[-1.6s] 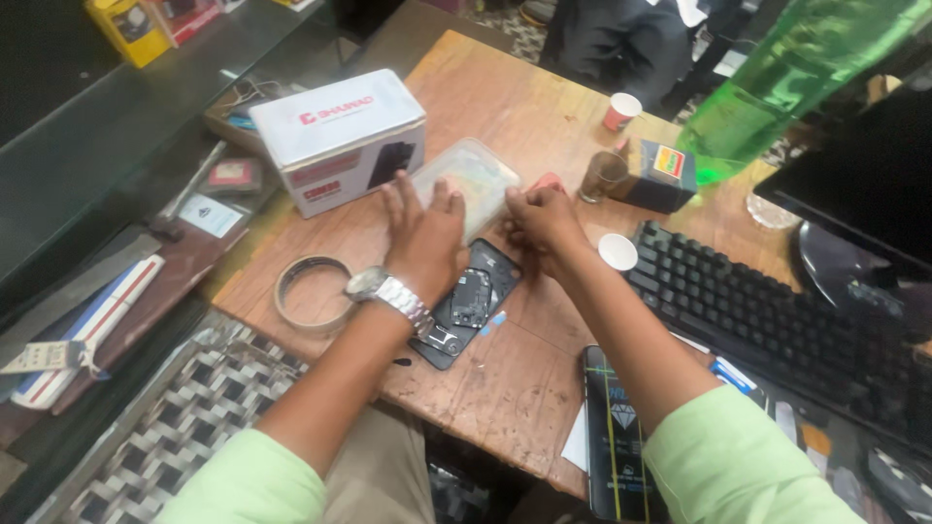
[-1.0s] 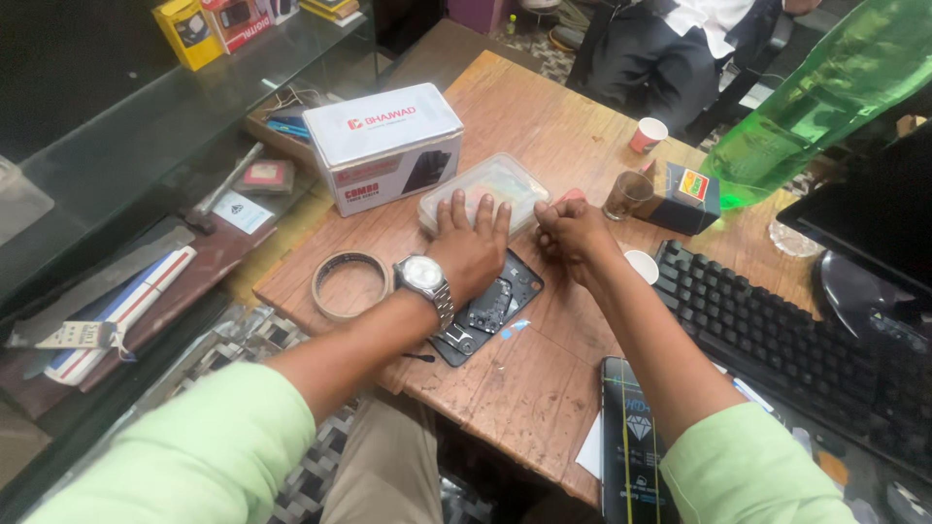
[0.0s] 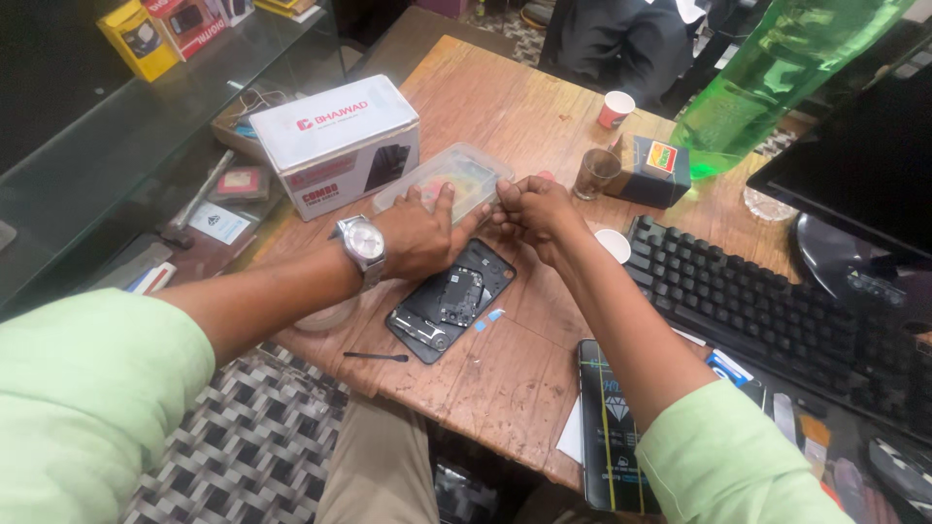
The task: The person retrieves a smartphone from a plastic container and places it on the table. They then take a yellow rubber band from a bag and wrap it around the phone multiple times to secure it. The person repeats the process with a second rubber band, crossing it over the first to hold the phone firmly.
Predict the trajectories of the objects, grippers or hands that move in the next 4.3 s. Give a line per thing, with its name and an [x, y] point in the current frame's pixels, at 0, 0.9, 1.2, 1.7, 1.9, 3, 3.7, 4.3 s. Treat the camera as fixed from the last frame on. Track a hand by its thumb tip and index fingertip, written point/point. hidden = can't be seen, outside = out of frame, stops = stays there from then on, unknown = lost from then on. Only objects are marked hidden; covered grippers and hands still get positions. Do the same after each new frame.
clear plastic container with lid: [444, 183] [457, 194] [452, 193] [437, 202] [433, 204] [453, 195] [458, 204] [458, 204]
clear bag of colorful rubber bands: hidden hidden hidden [440, 201] [427, 195] [586, 284] [593, 386] [583, 403]
left hand: [456, 240]/[484, 205] [436, 268]/[434, 196] [434, 269]/[430, 194] [421, 198]/[412, 152] [414, 173]/[397, 145] [454, 240]/[447, 176] [604, 400]/[597, 367] [605, 407]/[580, 372]
right hand: [499, 181]/[504, 198] [457, 241]/[470, 261] [449, 242]/[469, 256] [459, 180]/[465, 198] [440, 222]/[440, 199] [622, 291]/[633, 280] [656, 401]/[639, 376] [627, 416]/[618, 392]

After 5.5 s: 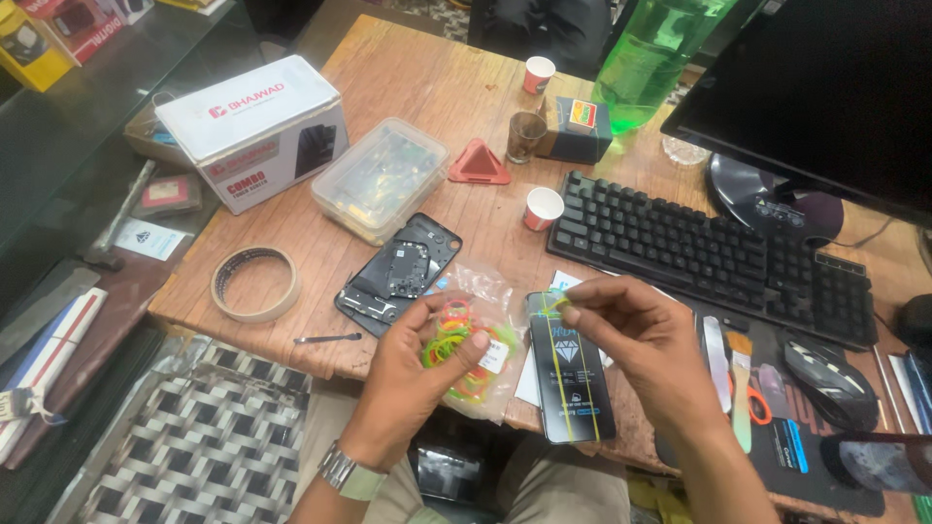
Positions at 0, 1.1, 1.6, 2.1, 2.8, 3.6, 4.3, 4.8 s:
clear bag of colorful rubber bands: [469, 342] [408, 300] [411, 311] [391, 301] [426, 319] [346, 282] [408, 300] [475, 242]
yellow-green rubber band: hidden hidden hidden [414, 369] [415, 368] [415, 367] [481, 305] hidden
yellow-green rubber band: [555, 303] [504, 293] [483, 291] [490, 274] [463, 283] hidden hidden hidden
left hand: [484, 338]/[475, 303] [405, 295]/[392, 266] [411, 305]/[404, 279] [378, 286]/[379, 272] [430, 324]/[408, 276] [332, 272]/[321, 248] [401, 294]/[398, 267] [393, 245]/[354, 140]
right hand: [575, 319]/[573, 299] [521, 297]/[516, 267] [498, 297]/[491, 280] [504, 277]/[502, 262] [483, 299]/[478, 282] [454, 375]/[436, 354] [482, 299]/[478, 279] [490, 238]/[500, 227]

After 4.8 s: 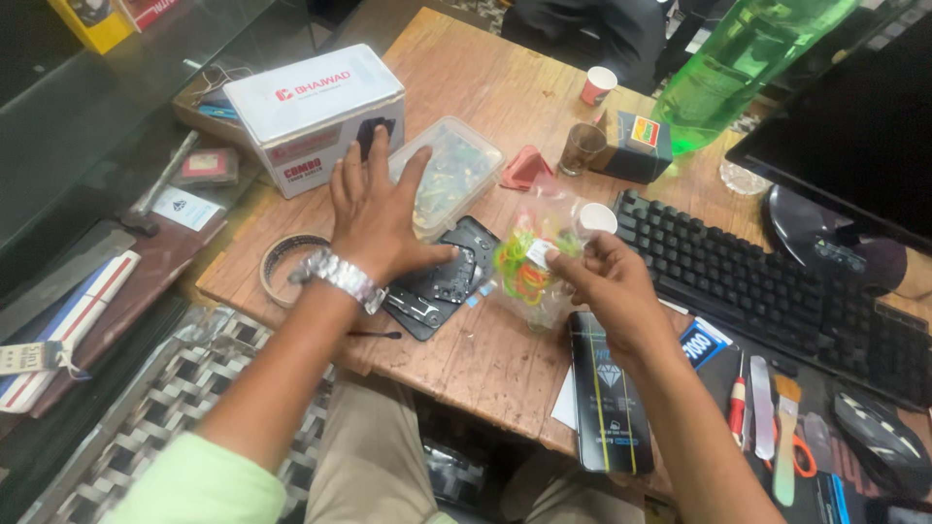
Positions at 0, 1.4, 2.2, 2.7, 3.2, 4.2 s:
clear plastic container with lid: [444, 175] [411, 187] [420, 186] [419, 186] [431, 177] [423, 173]
clear bag of colorful rubber bands: [536, 261] [504, 280] [513, 269] [516, 231] [419, 186] hidden
left hand: [448, 253]/[424, 144] [412, 192]/[391, 157] [411, 194]/[391, 161] [406, 179]/[386, 154] [418, 204]/[401, 168] [435, 240]/[426, 189]
right hand: [550, 258]/[557, 247] [506, 256]/[508, 254] [527, 277]/[555, 242] [564, 232]/[569, 217] [500, 176]/[500, 140] [482, 187]/[479, 176]

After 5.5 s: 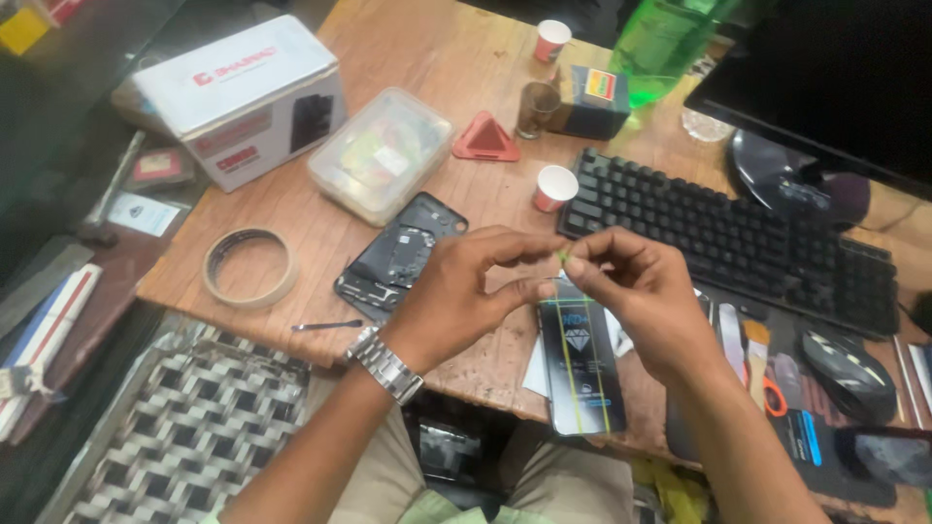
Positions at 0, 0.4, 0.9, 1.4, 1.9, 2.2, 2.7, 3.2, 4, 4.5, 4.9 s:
yellow-green rubber band: [564, 259] [624, 312] [623, 390] [656, 415] [646, 388] [669, 383] [667, 366] [650, 395] [564, 417] [654, 373] [624, 399]
smartphone with printed screen protector: [580, 357] [580, 357] [580, 357] [573, 350] [578, 351] [574, 354] [566, 368] [598, 379] [552, 329] [542, 301] [565, 359]
left hand: [552, 284]/[556, 244] [598, 296]/[589, 286] [611, 355]/[611, 344] [573, 322]/[590, 262] [581, 320]/[589, 255] [585, 336]/[576, 306] [565, 362]/[557, 333] [573, 382]/[579, 362] [526, 315]/[533, 305] [510, 302]/[519, 288] [544, 364]/[554, 327]
right hand: [564, 272]/[563, 267] [655, 331]/[662, 333] [634, 395]/[592, 374] [619, 423]/[649, 405] [565, 431]/[632, 379] [595, 434]/[656, 376] [625, 426]/[656, 347] [634, 443]/[645, 320] [575, 496]/[561, 485] [743, 370]/[656, 318] [637, 389]/[636, 306]

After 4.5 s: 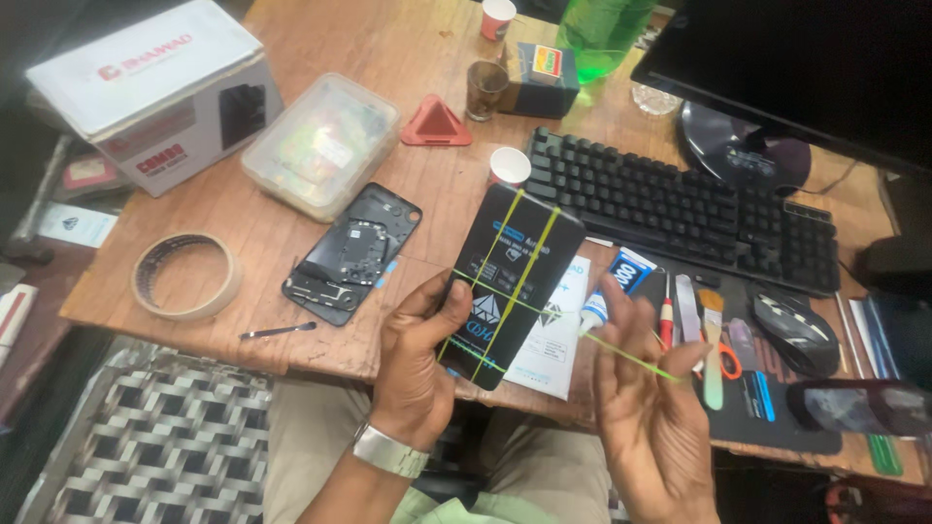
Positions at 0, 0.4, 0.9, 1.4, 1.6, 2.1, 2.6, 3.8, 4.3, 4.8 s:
yellow-green rubber band: [619, 354] [587, 383] [590, 380] [540, 409] [468, 303] [416, 301] [466, 350] [473, 398] [471, 438] [487, 438]
yellow-green rubber band: hidden hidden [445, 319] [445, 319] [459, 318] [494, 314] [532, 309] [519, 346] [520, 364] [523, 364]
smartphone with printed screen protector: [505, 287] [528, 344] [544, 387] [523, 412] [457, 325] [410, 327] [454, 371] [465, 422] [464, 449] [473, 443]
left hand: [467, 290]/[478, 274] [502, 351]/[512, 313] [521, 396]/[545, 359] [505, 401]/[523, 367] [425, 325]/[432, 276] [396, 335]/[386, 269] [441, 374]/[441, 310] [471, 379]/[483, 355] [477, 410]/[492, 356] [487, 391]/[504, 373]
right hand: [703, 348]/[620, 299] [594, 372]/[598, 287] [562, 414]/[562, 342] [564, 425]/[554, 398] [615, 316]/[580, 301] [463, 327]/[453, 303] [539, 319]/[528, 316] [538, 357]/[527, 342] [533, 361]/[527, 356] [524, 380]/[533, 358]

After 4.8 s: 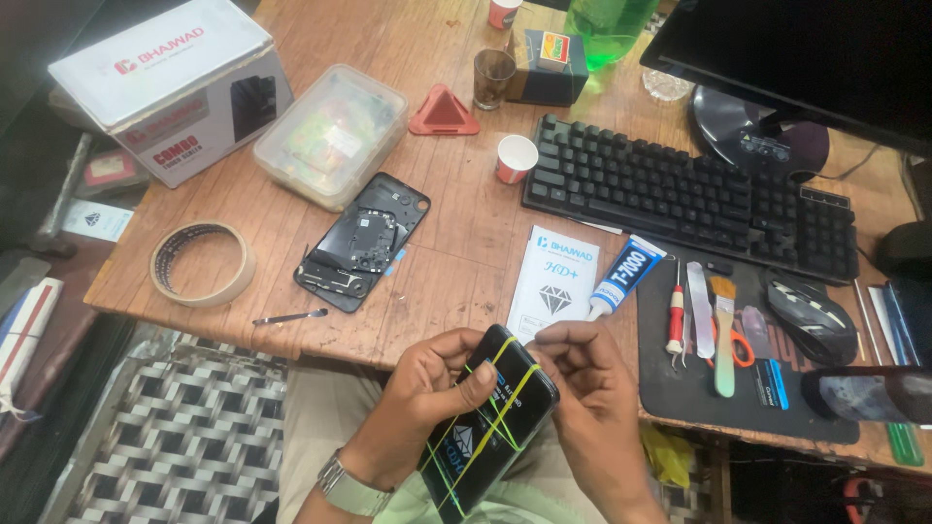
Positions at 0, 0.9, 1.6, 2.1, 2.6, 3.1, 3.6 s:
yellow-green rubber band: [497, 418] [504, 473] [456, 389] [486, 383] [508, 405] [531, 429] [563, 382]
yellow-green rubber band: [530, 344] [554, 373] [539, 426] [594, 385] [549, 422] [561, 386] [583, 346]
smartphone with printed screen protector: [482, 424] [495, 461] [440, 404] [473, 387] [544, 421] [504, 426] [544, 413]
left hand: [496, 372]/[513, 356] [536, 454]/[540, 437] [452, 344]/[465, 333] [481, 350]/[486, 318] [537, 431]/[546, 401] [548, 389]/[545, 337] [563, 345]/[539, 315]
right hand: [533, 362]/[541, 341] [568, 346]/[583, 331] [609, 517]/outside [652, 370]/[609, 325] [523, 454]/[523, 380] [598, 396]/[570, 361] [612, 377]/[630, 353]

